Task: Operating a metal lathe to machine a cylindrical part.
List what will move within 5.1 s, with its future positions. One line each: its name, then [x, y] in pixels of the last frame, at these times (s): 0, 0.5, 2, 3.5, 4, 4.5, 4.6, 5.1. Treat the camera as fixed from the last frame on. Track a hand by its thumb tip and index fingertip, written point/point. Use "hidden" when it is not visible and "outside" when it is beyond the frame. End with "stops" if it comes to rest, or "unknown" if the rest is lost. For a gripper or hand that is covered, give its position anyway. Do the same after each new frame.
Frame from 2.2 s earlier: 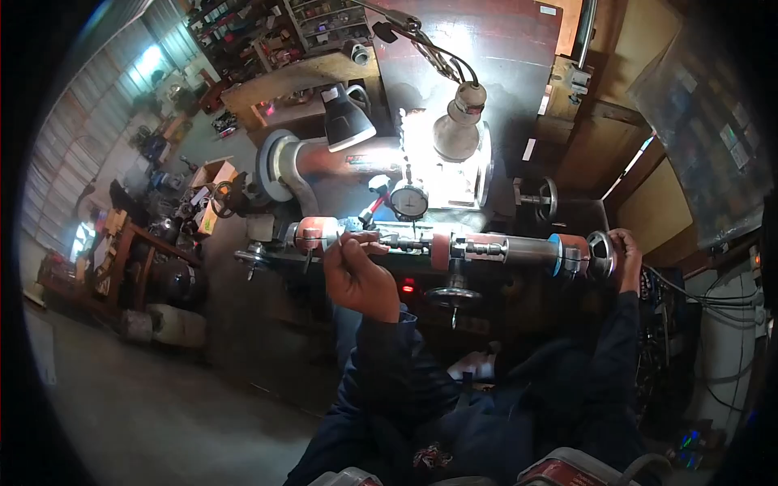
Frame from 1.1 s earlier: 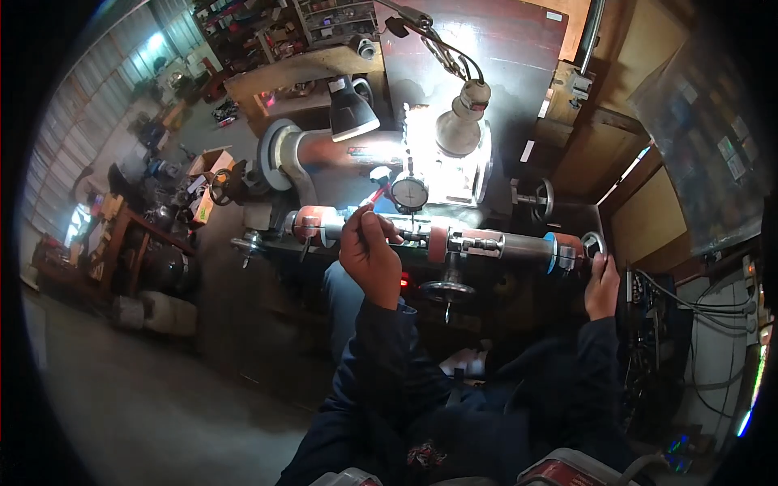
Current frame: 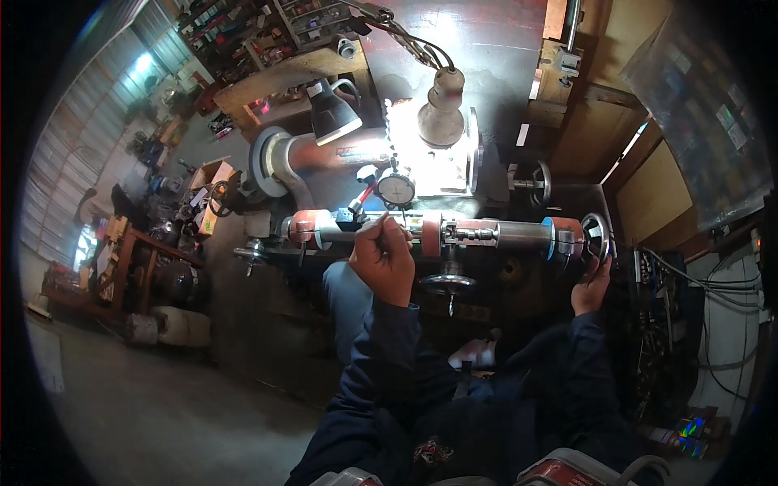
thin metal hex key: [390, 217] [404, 234] [400, 228] [377, 246] [374, 244] [365, 229] [365, 225] [369, 221]
left hand: [390, 221]/[391, 221] [402, 225]/[398, 232] [399, 227]/[404, 227] [376, 252]/[374, 245] [370, 252]/[370, 246] [351, 230]/[359, 225] [350, 225]/[358, 222] [359, 218]/[366, 223]
right hand: [596, 257]/[595, 250] [595, 256]/[594, 250] [597, 256]/[596, 251] [604, 218]/[600, 221] [602, 257]/[597, 253] [602, 233]/[602, 238] [600, 243]/[598, 242] [595, 258]/[593, 247]

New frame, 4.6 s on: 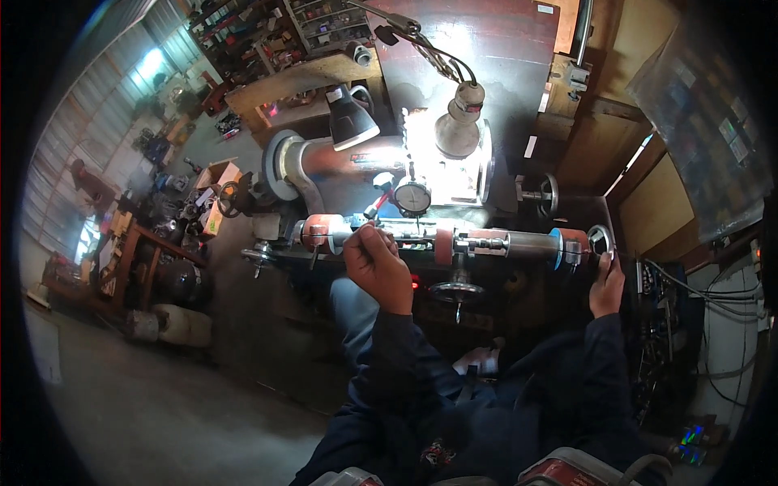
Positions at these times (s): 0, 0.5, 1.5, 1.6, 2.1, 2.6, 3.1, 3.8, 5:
thin metal hex key: [379, 231] [383, 227] [412, 214] [414, 216] hidden hidden hidden hidden hidden
left hand: [364, 230]/[372, 227] [373, 224]/[379, 229] [409, 215]/[408, 225] [413, 214]/[411, 224] [417, 222]/[417, 224] [418, 221]/[417, 218] [396, 222]/[403, 233] [498, 335]/[496, 328] [497, 337]/[500, 332]
right hand: [605, 253]/[602, 252] [599, 268]/[597, 257] [600, 266]/[596, 258] [600, 265]/[597, 258] [599, 267]/[595, 257] [598, 265]/[594, 254] [608, 269]/[608, 251] [622, 239]/[618, 239] [624, 236]/[620, 238]

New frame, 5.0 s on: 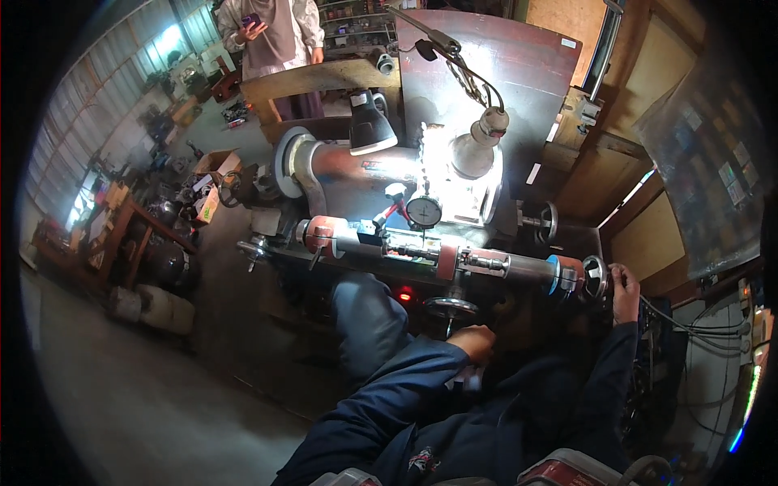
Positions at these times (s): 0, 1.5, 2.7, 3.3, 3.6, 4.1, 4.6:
right hand: [615, 268]/[611, 269] [596, 296]/[591, 295] [604, 257]/[602, 259] [592, 282]/[588, 279] [599, 296]/[593, 296] [600, 300]/[599, 293] [610, 289]/[610, 283]

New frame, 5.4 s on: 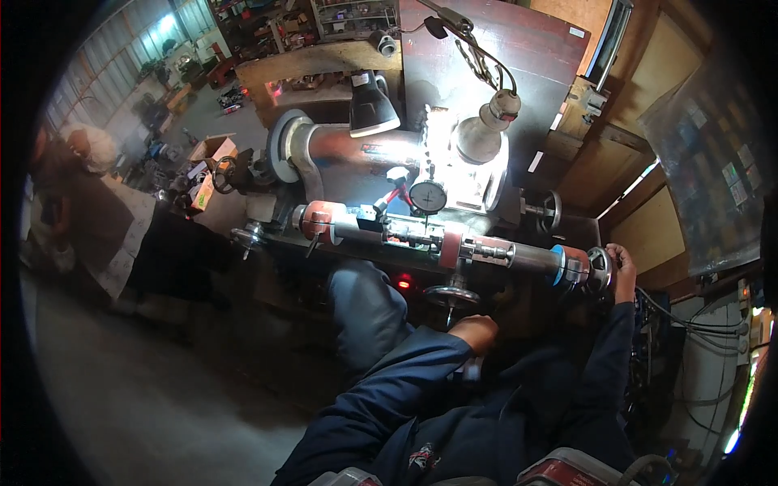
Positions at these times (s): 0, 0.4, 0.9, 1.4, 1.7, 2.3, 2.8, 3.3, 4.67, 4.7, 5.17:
thin metal hex key: hidden hidden hidden hidden hidden hidden hidden hidden [521, 316] [523, 318] [583, 299]
left hand: [490, 349]/[488, 341] [487, 348]/[486, 342] [487, 347]/[487, 341] [486, 348]/[485, 339] [486, 349]/[486, 340] [487, 348]/[487, 340] [487, 347]/[488, 339] [486, 349]/[485, 341] [523, 318]/[523, 312] [524, 320]/[525, 313] [423, 256]/[429, 259]
right hand: [610, 251]/[609, 251] [615, 253]/[614, 248] [604, 258]/[603, 256] [599, 289]/[596, 283] [600, 290]/[595, 284] [610, 290]/[608, 286] [619, 255]/[614, 257] [611, 250]/[607, 253] [546, 319]/[549, 303] [530, 327]/[532, 310] [602, 253]/[605, 258]

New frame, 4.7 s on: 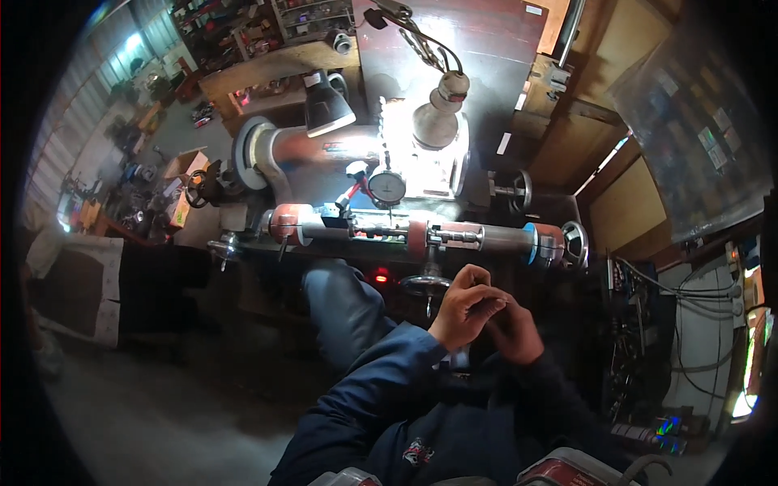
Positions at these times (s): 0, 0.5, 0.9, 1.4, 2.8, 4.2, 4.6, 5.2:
thin metal hex key: [498, 300] [560, 275] [602, 255] [467, 205] [438, 207] hidden hidden hidden
left hand: [499, 302]/[500, 296] [390, 249]/[397, 251] [395, 236]/[398, 240] [392, 236]/[396, 240] [390, 237]/[391, 219] [382, 235]/[392, 241] [389, 238]/[388, 238] [394, 236]/[395, 237]
right hand: [507, 309]/[507, 292] [575, 227]/[580, 231] [595, 259]/[598, 253] [488, 173]/[481, 164] [441, 163]/[431, 178] [580, 263]/[578, 259] [594, 243]/[590, 246] [493, 137]/[485, 148]

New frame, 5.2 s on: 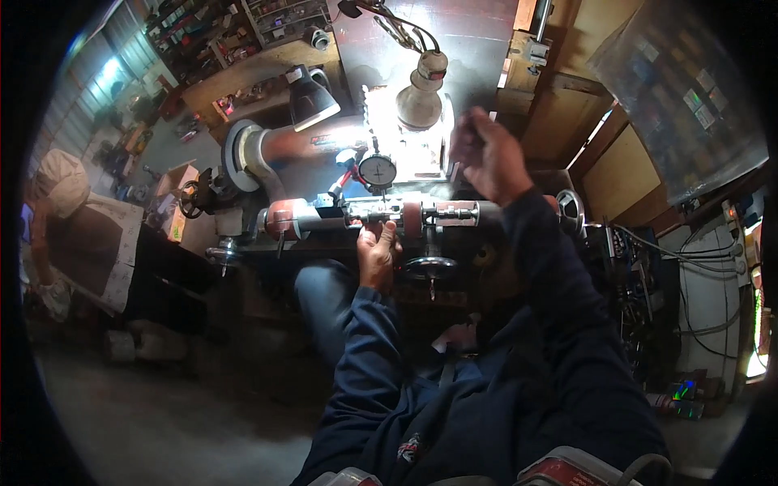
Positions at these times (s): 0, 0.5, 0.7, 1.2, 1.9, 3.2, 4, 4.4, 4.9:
right hand: [476, 113]/[469, 124] [435, 131]/[443, 146] [438, 134]/[445, 149] [431, 140]/[429, 166] [420, 138]/[429, 159] [540, 143]/[544, 142] [438, 132]/[446, 149] [433, 138]/[438, 156] [430, 143]/[435, 170]

